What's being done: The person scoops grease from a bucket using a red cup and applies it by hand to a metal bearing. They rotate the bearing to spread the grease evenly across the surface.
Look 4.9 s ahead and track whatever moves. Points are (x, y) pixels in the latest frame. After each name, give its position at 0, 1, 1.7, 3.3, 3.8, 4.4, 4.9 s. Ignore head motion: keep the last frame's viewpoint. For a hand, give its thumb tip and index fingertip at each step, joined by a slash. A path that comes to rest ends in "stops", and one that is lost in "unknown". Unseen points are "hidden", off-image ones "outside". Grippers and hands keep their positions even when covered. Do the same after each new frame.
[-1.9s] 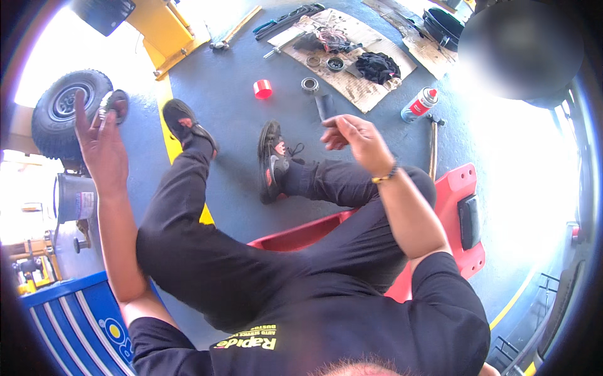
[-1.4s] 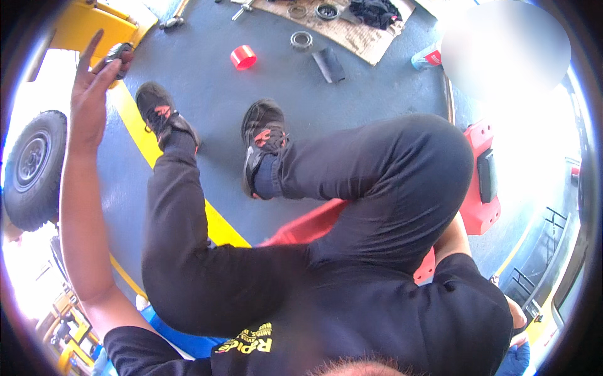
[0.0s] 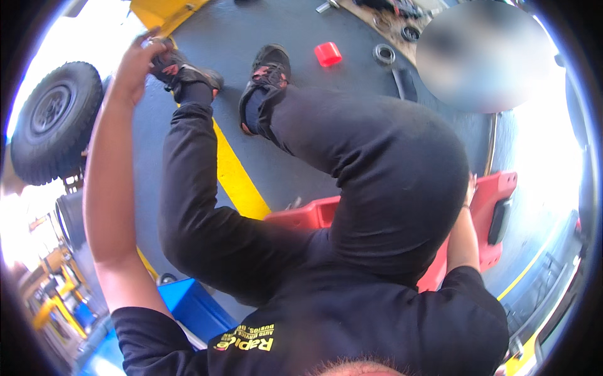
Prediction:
metal roller bearing: (162, 47) hidden hidden (220, 38) (193, 97) hidden hidden
red plastic cup: (328, 55) (325, 30) outside stops
gray grease bucket: (73, 218) (73, 218) (73, 218) (73, 218) (73, 218) (77, 237) (77, 236)
round gray bucket lid: (60, 234) (60, 234) (60, 234) (60, 234) (60, 234) (63, 247) (66, 246)
dark sandpaper sheet: (405, 85) (405, 85) (399, 72) hidden hidden hidden hidden
left hand: (162, 47)/(161, 34) (317, 28)/(300, 30) (201, 32)/(206, 39) (226, 58)/(223, 21) (178, 149)/(162, 116) (70, 240)/(67, 241) (78, 237)/(70, 238)
right hand: (463, 178)/(463, 173) (435, 172)/(435, 172) (402, 86)/(409, 87) (454, 24)/(448, 22) (221, 77)/(222, 87) outside outside

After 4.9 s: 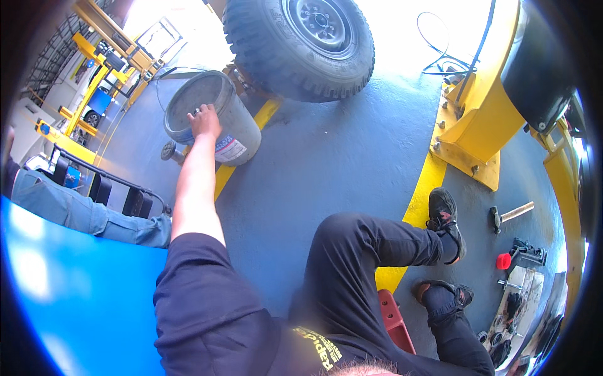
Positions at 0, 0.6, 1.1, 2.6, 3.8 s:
metal roller bearing: hidden (522, 365) outside outside outside
gray grease bucket: (215, 119) (289, 151) (433, 165) (453, 171) (453, 171)
round gray bucket lid: (196, 103) (270, 125) (446, 138) (383, 79) (430, 133)
left hand: (214, 122)/(209, 109) (302, 165)/(294, 138) (406, 191)/(426, 167) (371, 83)/(385, 72) (368, 106)/(387, 103)
right hand: (518, 359)/(521, 356) (514, 368)/(527, 360) outside outside outside

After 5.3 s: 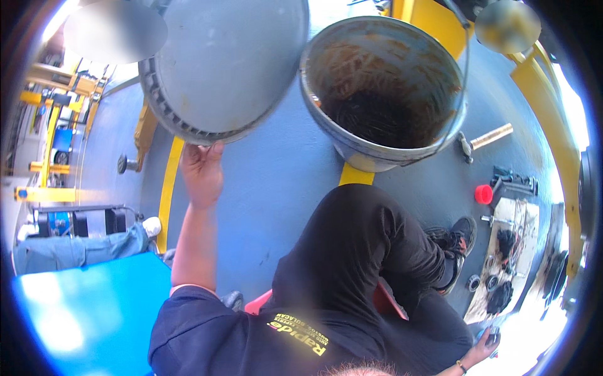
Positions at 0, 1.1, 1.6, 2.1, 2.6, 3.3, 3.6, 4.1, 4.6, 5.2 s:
metal roller bearing: (494, 337) (494, 339) (492, 341) (517, 273) (507, 268) (505, 266) (501, 269) (479, 259) (473, 256) (473, 252)
red plastic cup: (483, 195) (483, 195) (483, 195) (483, 195) (481, 191) (494, 189) (490, 212) (477, 196) (478, 211) (389, 66)
round gray bucket lid: (224, 61) (288, 150) stops
left hand: (226, 138)/(216, 123) (266, 187)/(273, 188) (307, 184)/(305, 169) (474, 234)/(480, 224) (478, 192)/(469, 181) (473, 179)/(477, 184) (466, 229)/(458, 215) (454, 207)/(445, 184) (458, 240)/(466, 172) (368, 72)/(362, 33)
right hand: (487, 337)/(497, 338) (490, 334)/(498, 334) (488, 331)/(497, 331) (510, 283)/(522, 268) (512, 281)/(507, 260) (508, 277)/(506, 262) (506, 280)/(501, 264) (485, 264)/(482, 254) (482, 256)/(479, 248) (475, 256)/(473, 246)

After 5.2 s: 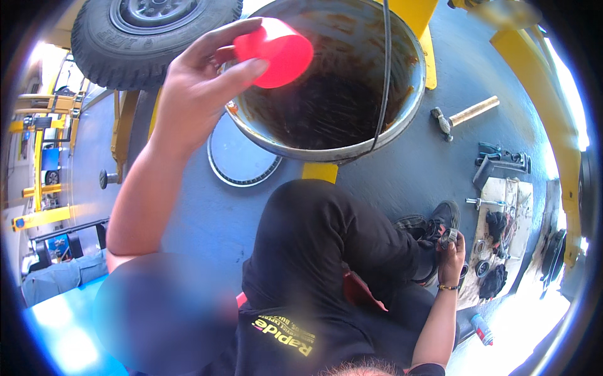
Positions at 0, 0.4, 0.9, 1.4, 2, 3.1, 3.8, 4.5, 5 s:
metal roller bearing: (450, 238) (449, 239) (455, 240) (449, 228) (434, 231) (433, 231) stops
red plastic cup: (275, 54) (381, 240) (410, 273) (249, 124) (330, 109) (354, 128) (361, 128) (367, 139) (369, 146)
left hand: (256, 67)/(250, 23) (351, 263)/(353, 241) (383, 281)/(415, 262) (257, 168)/(243, 117) (335, 117)/(329, 110) (362, 129)/(347, 122) (373, 127)/(363, 122) (377, 132)/(369, 128) (378, 143)/(369, 138)
right hand: (452, 242)/(451, 230) (444, 241)/(452, 231) (453, 235)/(456, 228) (442, 223)/(449, 219) (426, 226)/(440, 223) (423, 227)/(439, 223) stops

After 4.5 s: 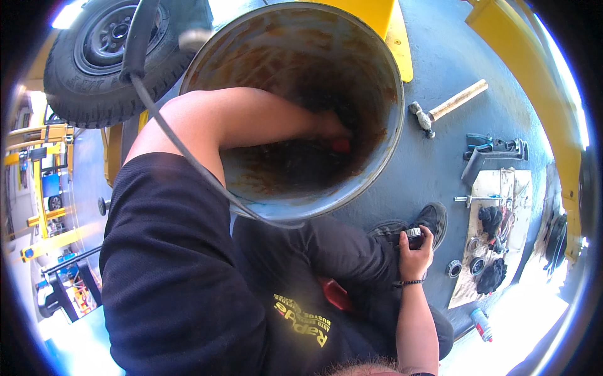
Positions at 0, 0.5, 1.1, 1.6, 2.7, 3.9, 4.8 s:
metal roller bearing: (414, 235) (413, 235) (413, 234) (416, 230) (458, 217) (425, 213) (420, 216)
red plastic cup: (340, 145) (343, 152) (343, 152) (319, 113) (254, 102) (298, 165) (280, 160)
left hand: (351, 136)/(344, 131) (354, 148)/(345, 142) (336, 147)/(342, 147) (302, 93)/(311, 93) (223, 92)/(240, 76) (300, 153)/(290, 136) (301, 125)/(298, 127)
right hand: (404, 234)/(422, 226) (403, 234)/(421, 227) (404, 232)/(422, 224) (406, 228)/(423, 221) (451, 209)/(459, 206) (416, 210)/(429, 204) (412, 216)/(427, 208)

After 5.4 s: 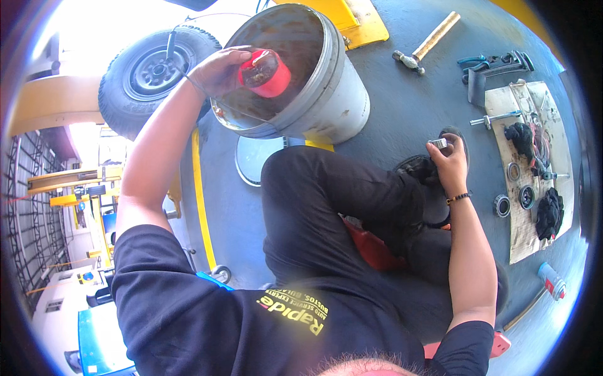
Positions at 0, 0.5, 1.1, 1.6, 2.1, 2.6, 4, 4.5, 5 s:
metal roller bearing: (439, 145) (438, 145) (440, 146) (440, 146) (439, 146) (438, 146) (473, 149) (477, 158) (488, 169)
red plastic cup: (265, 73) (278, 71) (292, 73) (293, 70) (293, 72) (294, 61) (272, 195) (287, 199) (287, 199)
round gray bucket lid: (259, 158) (259, 158) (259, 158) (259, 158) (259, 158) (259, 158) (259, 158) (259, 158) (252, 146)
left hand: (247, 52)/(268, 55) (258, 61)/(275, 49) (285, 82)/(293, 55) (292, 69)/(294, 44) (296, 57)/(295, 39) (294, 39)/(296, 29) (267, 194)/(272, 194) (274, 187)/(277, 190) (251, 169)/(252, 166)
right hand: (429, 144)/(443, 136) (429, 145)/(443, 136) (431, 145)/(444, 137) (431, 147)/(444, 137) (430, 146)/(444, 137) (429, 146)/(442, 137) (459, 147)/(471, 139) (467, 158)/(481, 149) (476, 160)/(489, 155)

